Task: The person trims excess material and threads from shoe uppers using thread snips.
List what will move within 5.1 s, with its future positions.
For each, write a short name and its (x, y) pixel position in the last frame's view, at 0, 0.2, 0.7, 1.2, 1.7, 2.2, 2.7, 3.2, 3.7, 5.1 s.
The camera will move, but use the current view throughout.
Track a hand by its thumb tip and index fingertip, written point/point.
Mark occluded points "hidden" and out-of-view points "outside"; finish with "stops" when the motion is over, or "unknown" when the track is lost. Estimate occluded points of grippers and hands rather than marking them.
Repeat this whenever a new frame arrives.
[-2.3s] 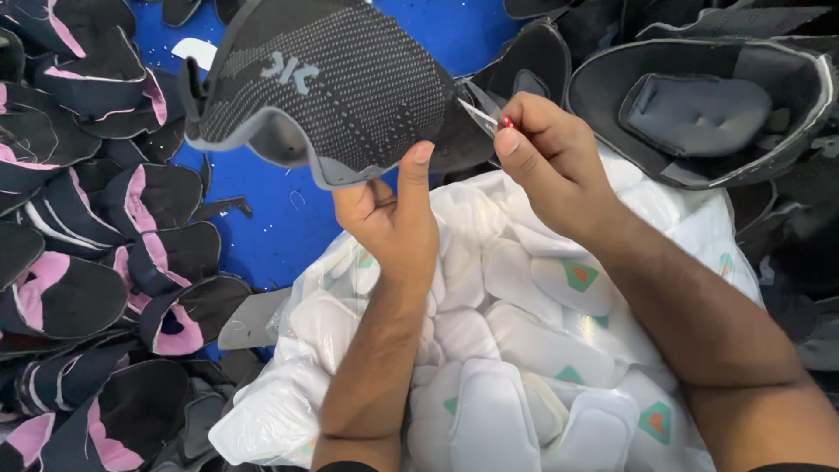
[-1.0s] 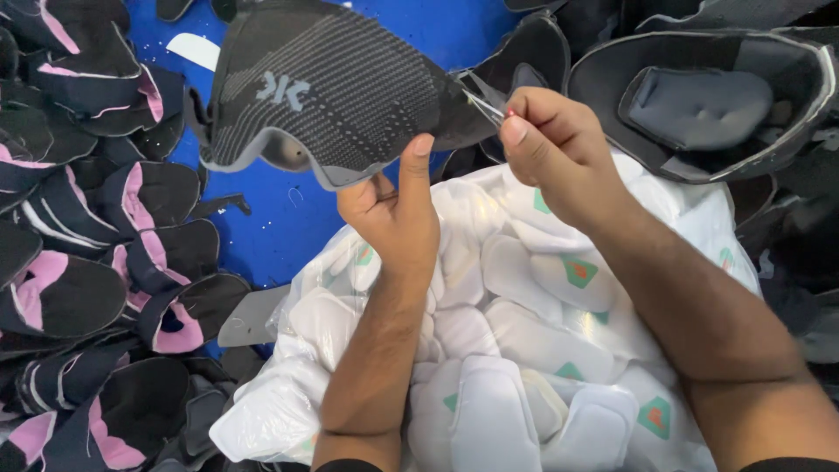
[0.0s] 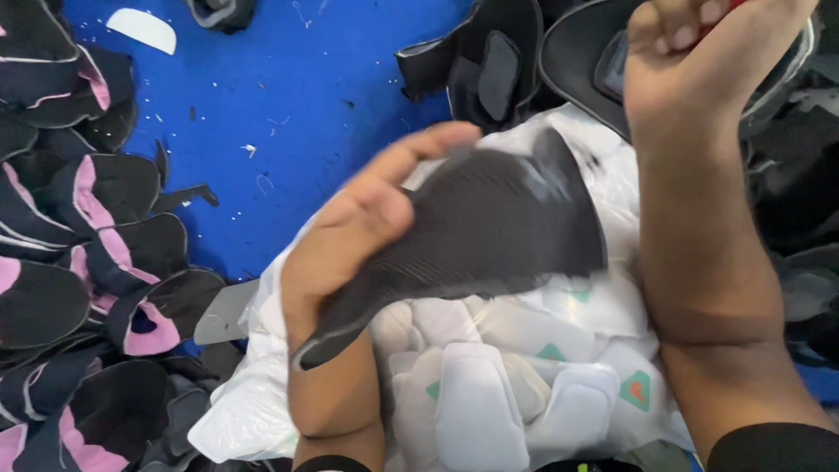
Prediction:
red thread snips: (718, 13) (655, 3) outside outside (710, 62) (687, 101) (461, 79) (466, 128) (474, 144) hidden
black knit shoe upper: (478, 229) (377, 105) (233, 58) (233, 58) hidden hidden hidden hidden hidden hidden
black knit shoe upper: (493, 66) (493, 66) (472, 53) outside (253, 28) (119, 141) (250, 41) (285, 52) (297, 66) (269, 59)
black knit shoe upper: (606, 63) (606, 63) (606, 63) (606, 63) (516, 116) (535, 82) (526, 8) stops
left hand: (378, 177)/(433, 114) (268, 104)/(266, 41) (299, 78)/(285, 51) (331, 83)/(328, 63) (289, 142)/(379, 155) (263, 177)/(248, 85) (263, 106)/(299, 52) (330, 131)/(355, 82) (344, 144)/(347, 90) (279, 112)/(295, 72)
right hand: outside/(722, 44) outside/(747, 26) outside outside (608, 96)/(614, 102) (586, 75)/(579, 123) (460, 115)/(471, 96) (433, 123)/(455, 101) (440, 147)/(461, 139) unknown

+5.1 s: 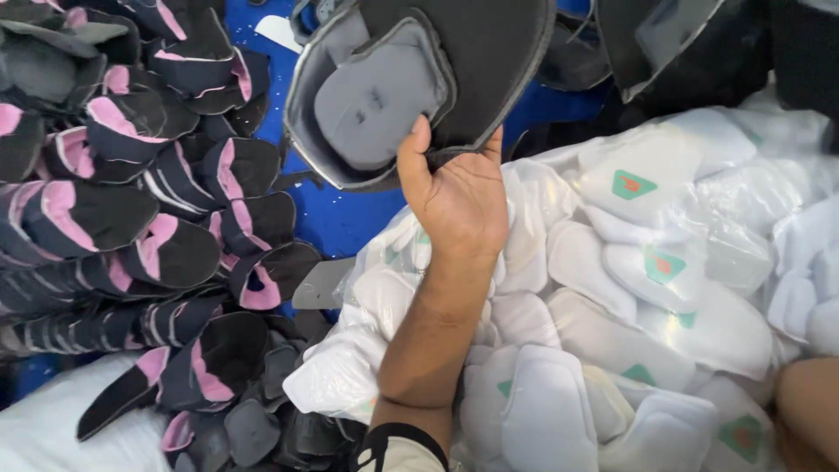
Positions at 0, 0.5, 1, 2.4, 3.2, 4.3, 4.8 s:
red thread snips: hidden hidden hidden (603, 102) (568, 126) (672, 46) (613, 103)
black knit shoe upper: (413, 81) (444, 68) (492, 82) (466, 86) (451, 83) (480, 82) (523, 102)
left hand: (413, 125)/(430, 89) (436, 116)/(455, 92) (479, 124)/(497, 96) (456, 98)/(437, 69) (456, 109)/(448, 80) (465, 109)/(462, 83) (468, 101)/(474, 71)

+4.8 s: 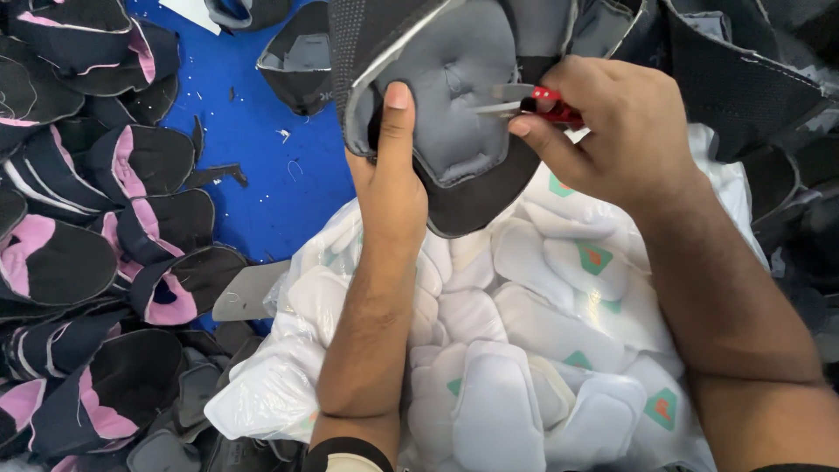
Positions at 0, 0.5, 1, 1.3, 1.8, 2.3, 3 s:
red thread snips: (535, 105) (556, 85) (546, 94) (546, 98) (543, 107) (573, 67) hidden
black knit shoe upper: (452, 98) (467, 97) (474, 92) (477, 91) (487, 92) (475, 96) (493, 96)
left hand: (398, 92)/(400, 63) (415, 95)/(422, 64) (430, 105)/(450, 105) (441, 111)/(457, 111) (442, 115)/(456, 120) (431, 112)/(442, 99) (454, 131)/(457, 120)
right hand: (509, 124)/(558, 100) (537, 111)/(573, 109) (521, 120)/(571, 101) (513, 121)/(568, 97) (513, 133)/(574, 119) (564, 102)/(584, 117) (638, 80)/(613, 109)

